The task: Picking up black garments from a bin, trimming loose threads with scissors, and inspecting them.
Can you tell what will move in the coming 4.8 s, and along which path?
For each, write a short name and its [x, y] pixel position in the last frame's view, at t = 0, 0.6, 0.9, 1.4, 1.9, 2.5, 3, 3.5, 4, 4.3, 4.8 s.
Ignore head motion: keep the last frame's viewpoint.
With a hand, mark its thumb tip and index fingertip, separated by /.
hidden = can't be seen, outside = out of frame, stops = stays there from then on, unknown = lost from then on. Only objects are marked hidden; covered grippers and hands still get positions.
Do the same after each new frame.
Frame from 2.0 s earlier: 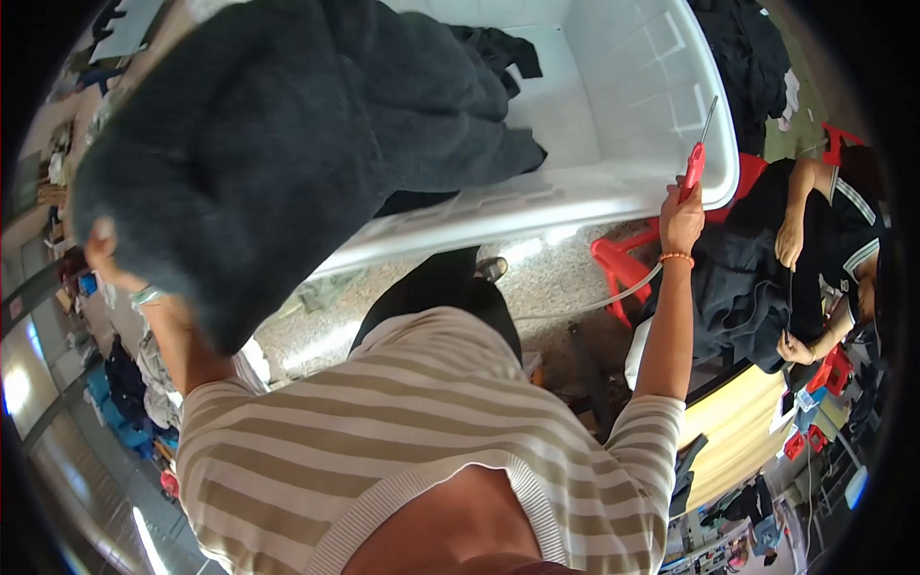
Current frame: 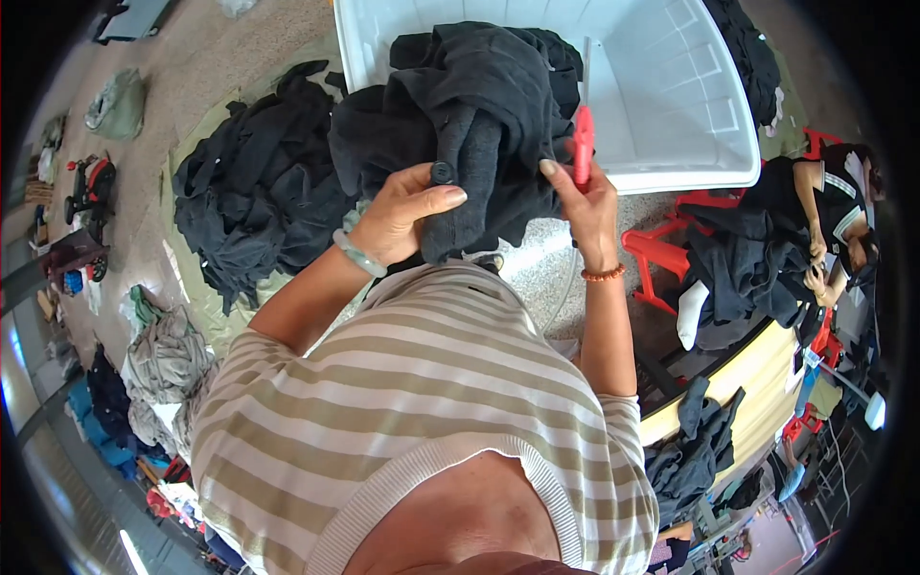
red air blow gun with metal nozzle: [582, 141] [597, 257] [600, 333] [563, 343] [585, 345] [593, 325] [601, 313] [536, 199] [584, 200] [656, 243] [743, 415]
black buttoned garment: [453, 129] [462, 163] [459, 158] [465, 157] [468, 180] [478, 149] [470, 145] [499, 146] [499, 160] [526, 193] [543, 279]
left hand: [470, 197]/[480, 190] [506, 227]/[524, 224] [524, 226]/[537, 223] [506, 210]/[524, 219] [525, 197]/[543, 200] [568, 197]/[585, 177] [545, 254]/[564, 249] [439, 95]/[475, 73] [530, 170]/[553, 161] [491, 183]/[514, 162] [423, 154]/[479, 119]
right hand: [543, 164]/[559, 147] [592, 279]/[607, 269] [589, 346]/[602, 335] [563, 358]/[575, 352] [577, 359]/[585, 348] [587, 342]/[595, 332] [579, 325]/[582, 321] [517, 219]/[529, 230] [510, 224]/[579, 203] [602, 244]/[624, 223] [695, 402]/[724, 372]

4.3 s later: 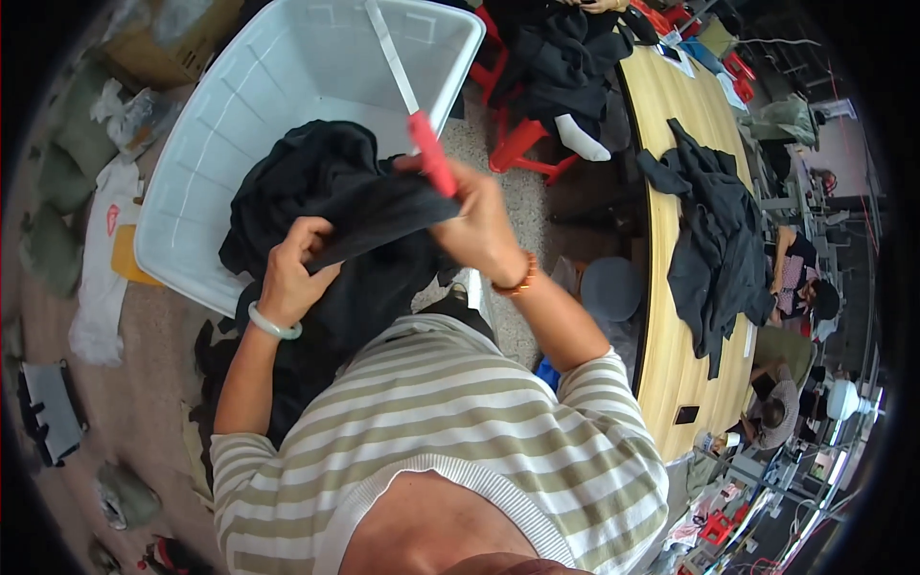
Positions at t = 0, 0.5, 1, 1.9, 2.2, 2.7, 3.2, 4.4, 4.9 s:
red air blow gun with metal nozzle: [430, 151] [631, 121] [526, 42] [786, 74] [673, 70] [421, 116] [355, 172] [344, 184] [348, 172]
black buttoned garment: [359, 237] [374, 265] [350, 240] [728, 56] [608, 67] [608, 67] [608, 67] [608, 67] hidden
black buttoned garment: hidden hidden [261, 230] [312, 232] [338, 221] [303, 265] [300, 257] [286, 265] [292, 266]
left hand: [337, 260]/[329, 233] [257, 299]/[250, 250] [611, 313]/[600, 304] [267, 205]/[257, 197] [265, 177]/[256, 179] [149, 430]/[147, 396] [235, 305]/[212, 308] [340, 326]/[338, 318] [199, 306]/[188, 306]
right hand: [407, 200]/[402, 172] [595, 170]/[587, 128] [527, 299]/[532, 225] [758, 68]/[775, 77] [654, 76]/[663, 86] [421, 143]/[422, 135] [352, 197]/[364, 188] [341, 205]/[344, 203] [346, 194]/[351, 192]

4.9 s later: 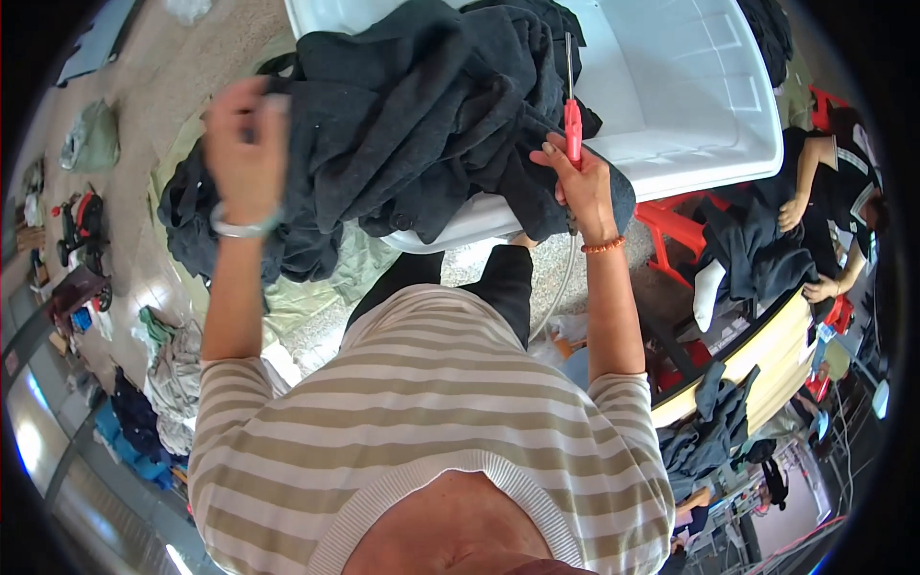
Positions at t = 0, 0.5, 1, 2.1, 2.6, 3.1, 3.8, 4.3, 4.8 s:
red air blow gun with metal nozzle: [572, 129] [593, 181] [562, 205] [518, 287] [522, 273] [514, 301] [553, 292] [597, 282] [595, 271]
black buttoned garment: [417, 129] [461, 130] [451, 125] [437, 136] [450, 127] [451, 131] [467, 153] [448, 145] [426, 177]
left hand: [278, 101]/[263, 89] [461, 90]/[459, 104] [448, 135]/[443, 131] [440, 171]/[450, 170] [449, 141]/[440, 113] [461, 183]/[461, 172] [484, 44]/[450, 37] [395, 78]/[386, 63] [464, 319]/[439, 297]
right hand: [549, 147]/[549, 141] [568, 195]/[565, 183] [555, 223]/[571, 219] [509, 307]/[528, 290] [515, 290]/[533, 276] [517, 317]/[532, 305] [545, 304]/[555, 290] [582, 284]/[585, 264] [571, 281]/[581, 266]

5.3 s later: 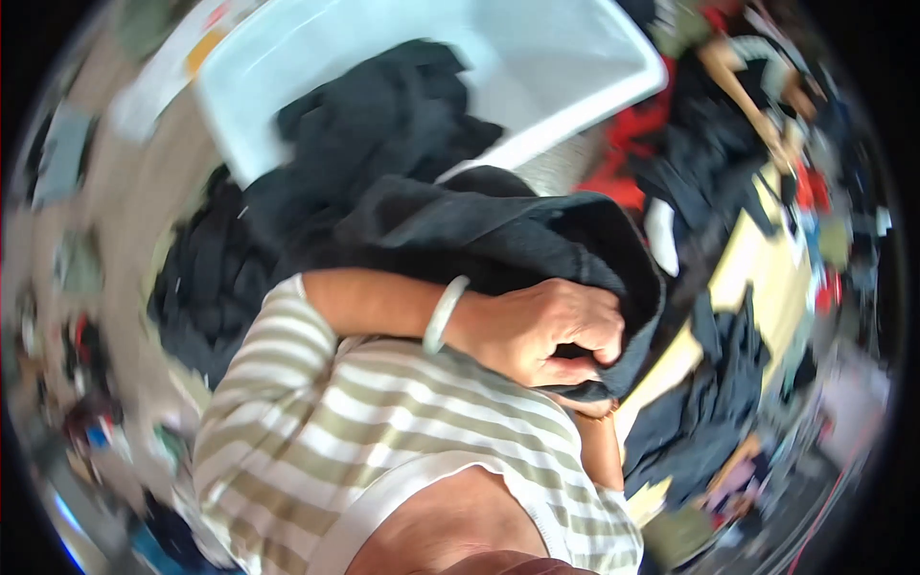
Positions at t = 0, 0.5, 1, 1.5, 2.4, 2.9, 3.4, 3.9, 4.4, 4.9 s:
red air blow gun with metal nozzle: [638, 265] [726, 292] [772, 310] [616, 242] [427, 160] [443, 178] [437, 188] [422, 192] [442, 193] [422, 202]
black buttoned garment: [517, 244] [683, 289] [742, 274] stops
black buttoned garment: [345, 158] [345, 158] [345, 158] [368, 142] [349, 142] [354, 155] [353, 155] [353, 156] [352, 147] [343, 147]
left hand: [592, 372]/[594, 363] [678, 387]/[701, 389] [597, 280]/[603, 266] [364, 130]/[359, 133] [356, 114]/[358, 110] [400, 142]/[394, 145] [332, 108]/[336, 107] [317, 107]/[328, 119] [394, 161]/[372, 146] [350, 126]/[359, 126]
right hand: [541, 362]/[542, 329] [710, 353]/[698, 341] [762, 299]/[761, 307] [605, 248]/[609, 251] [427, 173]/[441, 163] [441, 192]/[452, 183] [436, 203]/[449, 193] [422, 204]/[433, 192] [440, 209]/[451, 198] [422, 213]/[434, 204]

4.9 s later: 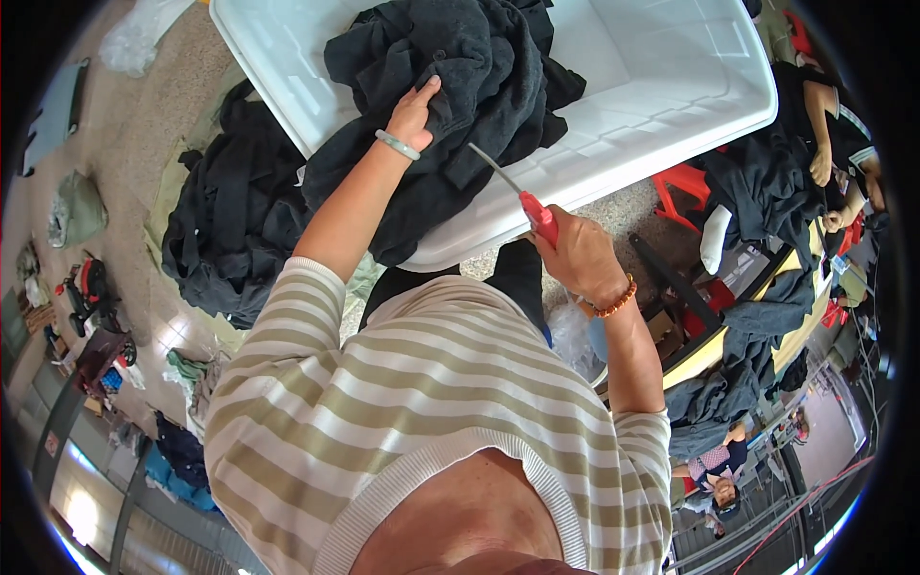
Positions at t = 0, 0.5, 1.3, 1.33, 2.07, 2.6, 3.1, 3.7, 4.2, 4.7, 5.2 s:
red air blow gun with metal nozzle: [538, 217] [601, 190] [661, 301] [663, 303] [712, 345] [790, 379] [807, 496] [678, 251] [638, 246] [606, 216] [607, 258]
black buttoned garment: [431, 108] [426, 128] [544, 192] [545, 192] [671, 336] [740, 387] [774, 395] [765, 329] stops
black garment with ribbed trim: hidden hidden hidden hidden [484, 62] [484, 62] [484, 62] [481, 84] [466, 83] [449, 154] [482, 185]
left hand: [439, 78]/[446, 76] [529, 200]/[520, 199] [451, 144]/[451, 120] [448, 148]/[450, 122] [646, 356]/[672, 340] [730, 428]/[745, 420] [682, 289]/[693, 279] [501, 147]/[492, 128] [491, 114]/[483, 107] [375, 259]/[401, 200] [516, 313]/[481, 314]
right hand: [538, 233]/[551, 221] [575, 199]/[588, 224] [634, 314]/[637, 300] [637, 316]/[641, 299] [672, 370]/[703, 340] [724, 405]/[734, 394] [821, 460]/[817, 475] [662, 259]/[658, 254] [627, 258]/[628, 259] [599, 235]/[594, 229] [594, 276]/[593, 266]

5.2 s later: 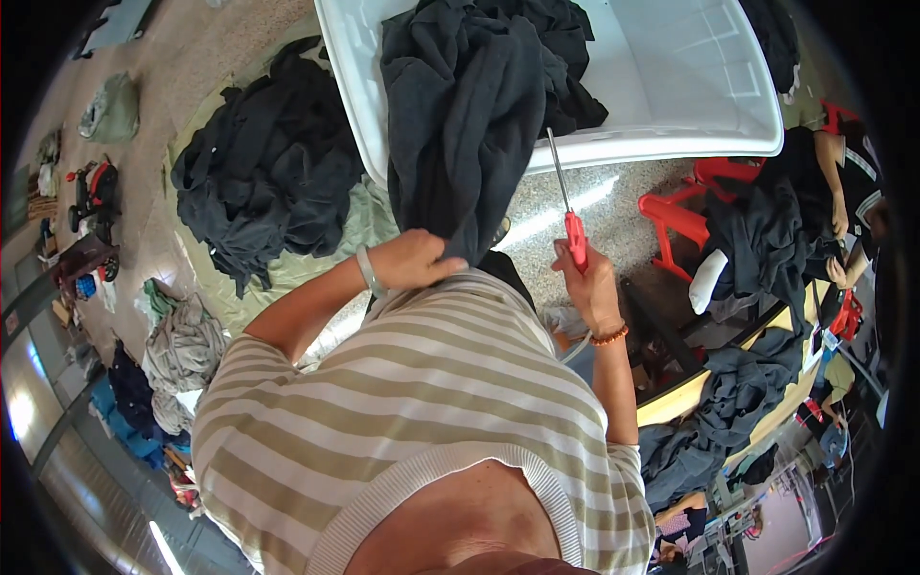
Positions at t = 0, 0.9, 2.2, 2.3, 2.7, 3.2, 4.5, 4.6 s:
red air blow gun with metal nozzle: [575, 239] [515, 249] [488, 101] [456, 113] [581, 101] [486, 169] [520, 237] [512, 234]
black garment with ribbed trim: [460, 137] [468, 143] [447, 183] [452, 186] [427, 143] [426, 139] [438, 134] [435, 133]
left hand: [464, 264]/[430, 265] [447, 199]/[444, 179] [382, 275]/[401, 260] [367, 257]/[387, 241] [333, 157]/[307, 130] [367, 199]/[390, 203] [425, 141]/[436, 142] [424, 141]/[436, 141]
right hand: [558, 253]/[560, 247] [504, 272]/[510, 259] [468, 148]/[501, 126] [455, 144]/[475, 124] [538, 124]/[565, 121] [482, 197]/[507, 162] [520, 256]/[533, 240] [514, 256]/[528, 240]

